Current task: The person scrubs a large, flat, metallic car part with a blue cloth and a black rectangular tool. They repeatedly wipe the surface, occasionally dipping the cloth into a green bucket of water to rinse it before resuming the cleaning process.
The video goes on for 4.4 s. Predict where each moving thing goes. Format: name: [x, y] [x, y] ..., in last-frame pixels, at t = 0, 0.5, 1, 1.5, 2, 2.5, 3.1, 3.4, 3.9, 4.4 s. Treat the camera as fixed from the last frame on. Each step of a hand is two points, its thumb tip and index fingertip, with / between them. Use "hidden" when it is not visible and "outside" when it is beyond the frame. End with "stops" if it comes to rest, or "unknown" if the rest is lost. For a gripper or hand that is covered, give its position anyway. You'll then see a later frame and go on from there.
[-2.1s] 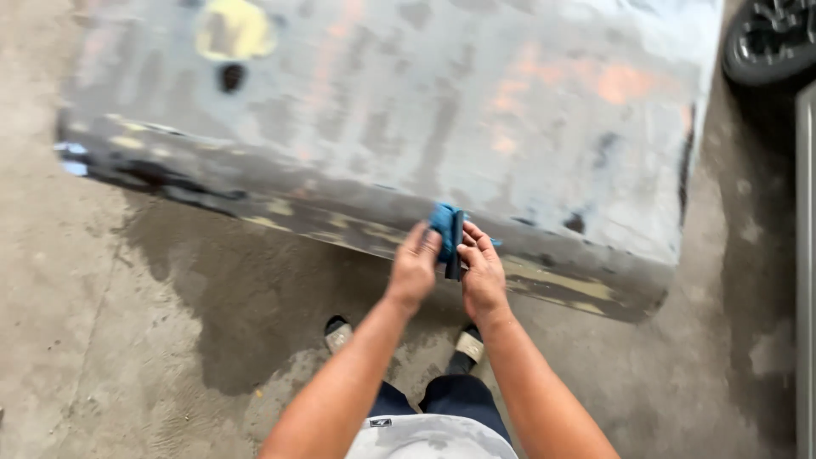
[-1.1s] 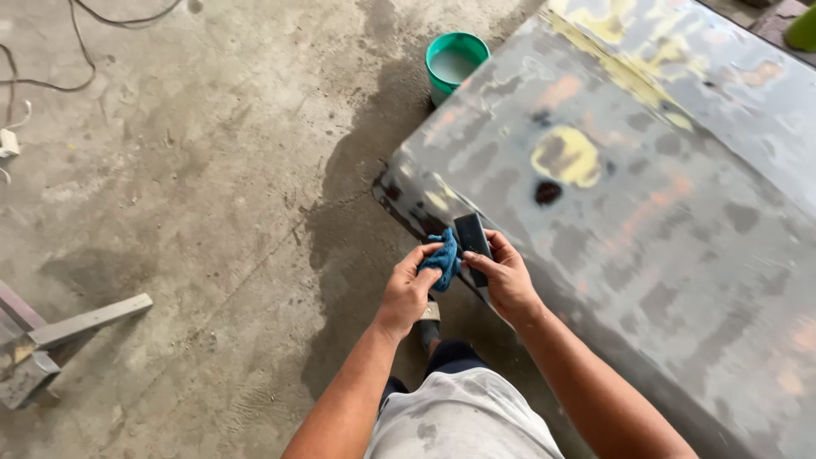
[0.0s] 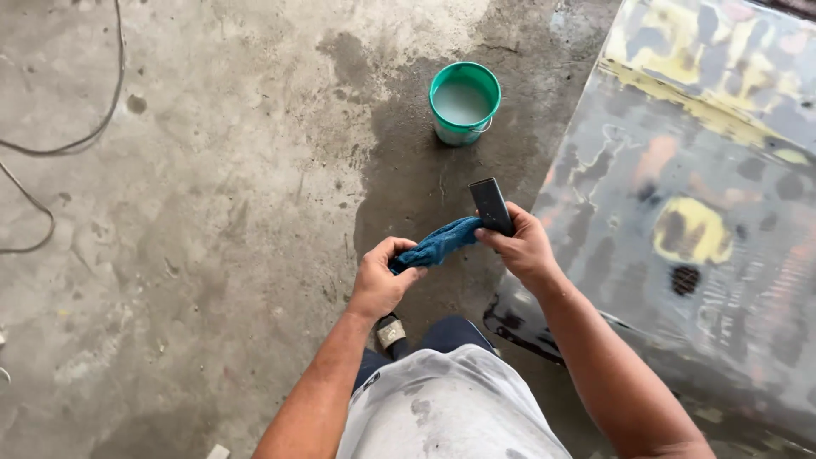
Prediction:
blue cloth: [439, 244] [464, 203] [492, 124] [493, 112] [493, 112] [493, 112] [482, 144] [474, 115] [479, 145] [480, 110]
black rectangular sanding block: [492, 208] [515, 124] [544, 79] [521, 50] [484, 51] [449, 133] [460, 133] [461, 138] [458, 139] [452, 144]
left hand: [423, 270]/[418, 251] [432, 169]/[431, 148] [479, 108]/[477, 94] [511, 54]/[518, 53] [475, 56]/[482, 54] [449, 134]/[448, 132] [458, 134]/[456, 134] [458, 139]/[457, 139] [457, 141]/[456, 140] [451, 146]/[449, 145]
right hand: [478, 232]/[479, 214] [497, 145]/[502, 130] [536, 80]/[538, 81] [518, 46]/[518, 44] [489, 39]/[485, 46] [474, 131]/[481, 134] [471, 154]/[476, 155] [470, 137]/[472, 139] [479, 151]/[480, 156] [469, 130]/[471, 128]

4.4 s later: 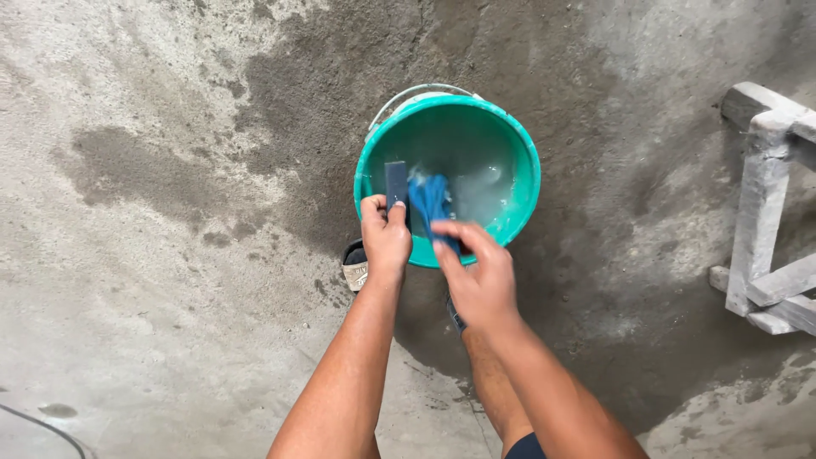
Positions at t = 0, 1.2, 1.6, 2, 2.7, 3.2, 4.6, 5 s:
blue cloth: [433, 208] [447, 164] [458, 206] [488, 307] outside outside outside outside
black rectangular sanding block: [396, 193] [408, 200] [402, 205] [448, 257] outside outside outside outside
left hand: [399, 201]/[394, 201] [409, 208]/[403, 207] [405, 214]/[400, 214] [457, 284]/[451, 276] outside outside outside outside
right hand: [438, 246]/[438, 227] [431, 167]/[449, 163] [462, 239]/[467, 210] [518, 271]/[505, 244] outside outside outside outside

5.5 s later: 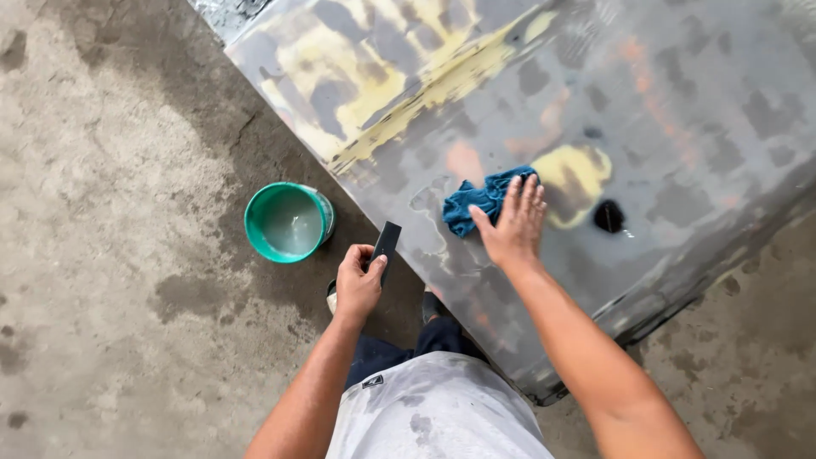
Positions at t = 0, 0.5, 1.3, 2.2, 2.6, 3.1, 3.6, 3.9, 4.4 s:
blue cloth: [485, 201] [400, 181] [490, 289] [563, 261] [603, 178] [639, 178] [523, 279] [660, 170] [639, 146]
black rectangular sanding block: [384, 250] [378, 253] [410, 321] [468, 314] [487, 340] [487, 350] [497, 359] [471, 334] [539, 283]
left hand: [383, 256]/[378, 254] [379, 254]/[374, 254] [408, 323]/[404, 321] [467, 313]/[459, 309] [492, 342]/[481, 342] [493, 354]/[482, 355] [501, 366]/[489, 364] [481, 347]/[470, 339] [550, 308]/[540, 292]
right hand: [474, 209]/[521, 177] [397, 215]/[388, 175] [480, 323]/[478, 291] [554, 300]/[546, 264] [568, 213]/[580, 172] [614, 213]/[619, 172] [538, 309]/[513, 291] [633, 204]/[638, 158] [617, 185]/[623, 138]

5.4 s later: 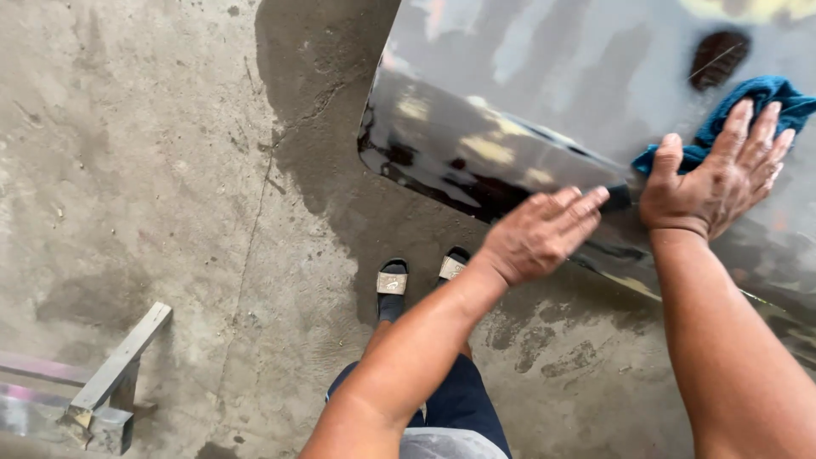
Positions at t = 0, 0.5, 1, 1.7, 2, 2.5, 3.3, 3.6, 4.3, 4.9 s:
blue cloth: [739, 121] [732, 116] [739, 115] [738, 116] [740, 115] [703, 121] stops
black rectangular sanding block: [607, 201] [569, 201] [498, 189] [492, 198] [408, 158] [411, 94] [389, 146] [407, 79] [385, 150] [407, 130]
left hand: [574, 230]/[593, 211] [542, 233]/[561, 213] [494, 223]/[507, 200] [465, 218]/[472, 196] [420, 188]/[408, 166] [416, 128]/[411, 99] [395, 172]/[389, 150] [403, 118]/[402, 87] [390, 175]/[384, 155] [417, 161]/[413, 138]
right hand: [673, 140]/[749, 101] [665, 140]/[738, 100] [670, 130]/[752, 89] [678, 132]/[758, 95] [679, 132]/[760, 92] [641, 150]/[700, 102] [645, 146]/[702, 100] [645, 147]/[700, 98] stops

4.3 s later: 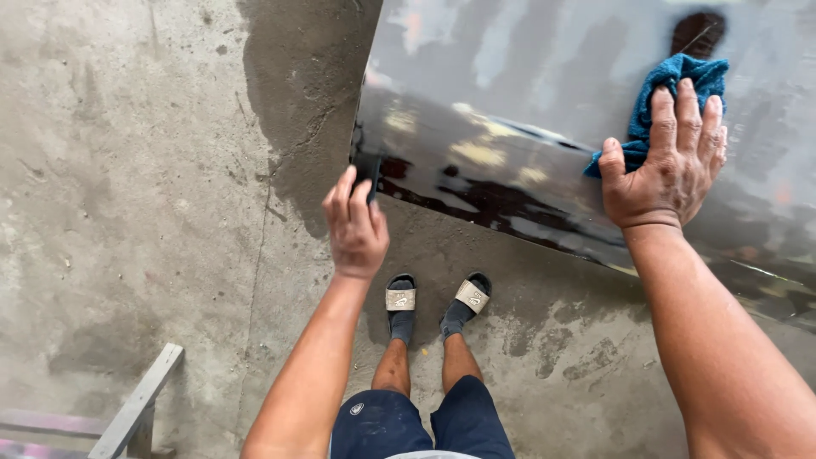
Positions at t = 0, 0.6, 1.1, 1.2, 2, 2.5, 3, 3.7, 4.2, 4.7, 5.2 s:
blue cloth: [668, 106] [668, 111] [617, 120] [612, 132] [773, 185] [769, 186] [783, 190] [773, 184] [767, 184] [741, 192] [342, 104]
black rectangular sanding block: [365, 176] [384, 155] [386, 180] [422, 187] [628, 269] [595, 230] [514, 178] [664, 210] [574, 162] [364, 135] [286, 174]
left hand: [373, 200]/[365, 181] [397, 184]/[391, 162] [396, 206]/[389, 185] [432, 213]/[424, 191] [597, 292]/[617, 277] [576, 256]/[599, 240] [514, 207]/[520, 184] [627, 242]/[662, 209] [562, 205]/[576, 163] [377, 167]/[361, 131] [303, 198]/[272, 170]
right hand: [612, 145]/[658, 96] [613, 150]/[658, 99] [580, 147]/[617, 97] [581, 171]/[605, 120] [711, 207]/[765, 164] [710, 208]/[768, 167] [721, 211]/[774, 170] [729, 218]/[769, 172] [730, 217]/[768, 174] [682, 211]/[733, 180] [331, 154]/[317, 102]

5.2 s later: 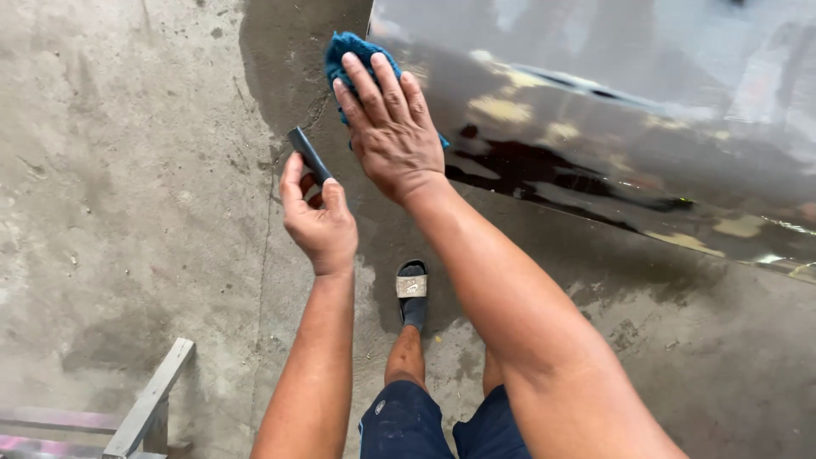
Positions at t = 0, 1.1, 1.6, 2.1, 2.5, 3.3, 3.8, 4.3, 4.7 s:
blue cloth: [365, 79] outside outside outside outside outside stops
black rectangular sanding block: [311, 158] [684, 255] [699, 248] [611, 212] [614, 196] [782, 210] [797, 190] [805, 192] [582, 112]
left hand: [331, 182]/[297, 155] [630, 267]/[680, 252] [662, 278]/[702, 253] [609, 243]/[625, 211] [595, 223]/[617, 192] [739, 245]/[780, 208] [722, 208]/[765, 162] [759, 219]/[793, 180] [582, 151]/[581, 105]
right hand: [355, 134]/[340, 78] outside outside outside outside outside outside outside outside

